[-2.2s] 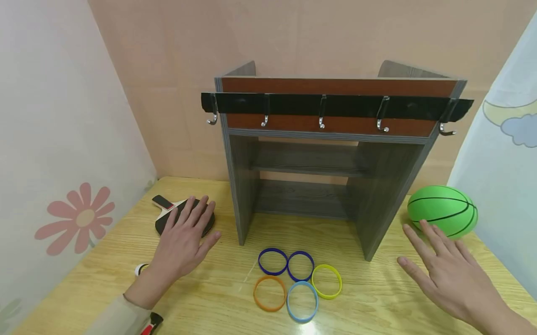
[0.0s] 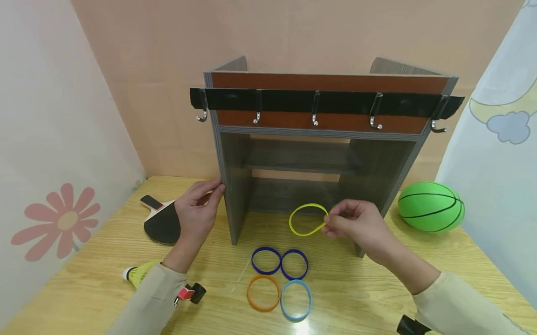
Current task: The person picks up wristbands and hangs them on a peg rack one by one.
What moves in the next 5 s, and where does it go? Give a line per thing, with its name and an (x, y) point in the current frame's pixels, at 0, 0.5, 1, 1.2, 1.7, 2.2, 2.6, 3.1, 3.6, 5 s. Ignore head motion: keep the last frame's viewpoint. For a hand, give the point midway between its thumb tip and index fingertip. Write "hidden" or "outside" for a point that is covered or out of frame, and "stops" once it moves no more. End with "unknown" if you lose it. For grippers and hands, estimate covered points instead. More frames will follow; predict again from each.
yellow wristband: (309, 220) (270, 185) (232, 152) (221, 138) (218, 127) (213, 137) stops
right hand: (333, 223) (297, 196) (258, 167) (248, 155) (239, 146) (238, 156) (262, 183) (303, 245) (309, 262) (317, 259)

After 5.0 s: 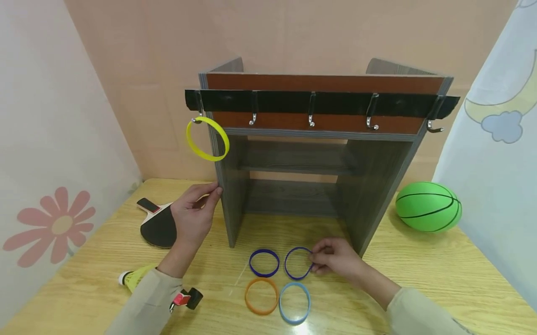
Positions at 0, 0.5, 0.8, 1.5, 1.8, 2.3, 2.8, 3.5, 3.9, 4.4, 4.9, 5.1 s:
dark blue wristband: (300, 263) (298, 251) (299, 237) (291, 195) (283, 175) (268, 148) (263, 136) (255, 142) stops
right hand: (316, 260) (319, 259) (321, 249) (311, 213) (303, 195) (291, 170) (283, 157) (284, 168) (296, 217) (304, 279) (310, 292) (310, 295)

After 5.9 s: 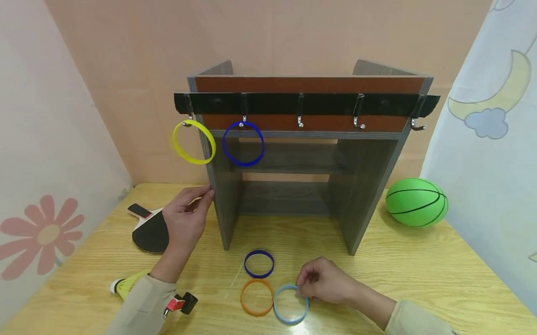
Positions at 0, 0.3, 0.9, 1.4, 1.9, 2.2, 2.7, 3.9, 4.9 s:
light blue wristband: (291, 304) (291, 307) (297, 303) (296, 278) (298, 242) (298, 225) (304, 185) (305, 142) (298, 145)
right hand: (303, 296) (303, 297) (311, 292) (319, 277) (325, 253) (326, 238) (328, 206) (320, 166) (296, 214)

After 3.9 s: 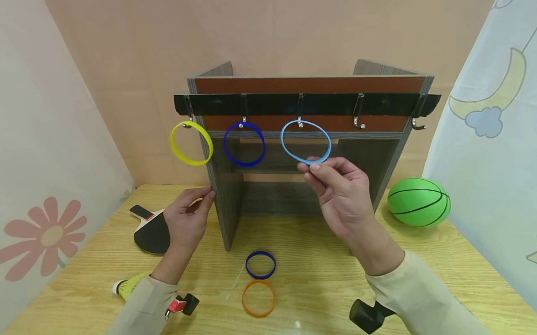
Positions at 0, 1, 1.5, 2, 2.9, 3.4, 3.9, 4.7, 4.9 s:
orange wristband: (258, 299) (258, 299) (258, 299) (259, 299) (261, 299) (268, 305) (296, 299) (320, 233) (329, 215)
right hand: (320, 166) (297, 214) (278, 268) (276, 297) (277, 302) (286, 301) (312, 291) (346, 237) (357, 223)

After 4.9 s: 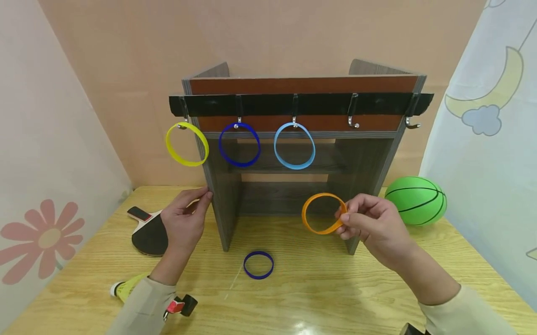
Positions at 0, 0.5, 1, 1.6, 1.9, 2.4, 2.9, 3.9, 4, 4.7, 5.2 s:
orange wristband: (325, 214) (352, 168) (361, 141) (352, 142) (349, 146) stops
dark blue wristband: (258, 265) (258, 265) (258, 265) (258, 265) (258, 265) (258, 265) (258, 265) (259, 265) (259, 265) (266, 270) (291, 247)
right hand: (352, 222) (372, 191) (376, 166) (367, 164) (362, 168) (349, 187) (295, 245) (273, 267) (273, 267) (282, 270) (313, 252)

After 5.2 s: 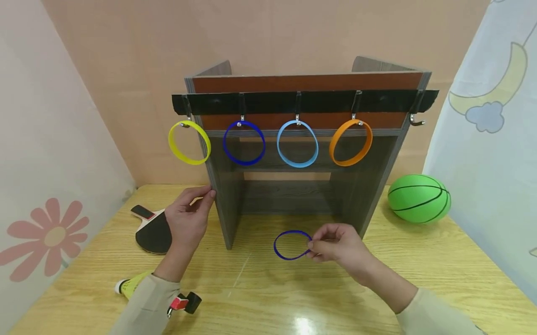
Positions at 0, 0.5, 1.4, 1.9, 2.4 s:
dark blue wristband: (294, 245) (327, 209) (407, 142) (409, 137) (402, 143)
right hand: (316, 250) (356, 222) (424, 171) (425, 164) (415, 166)

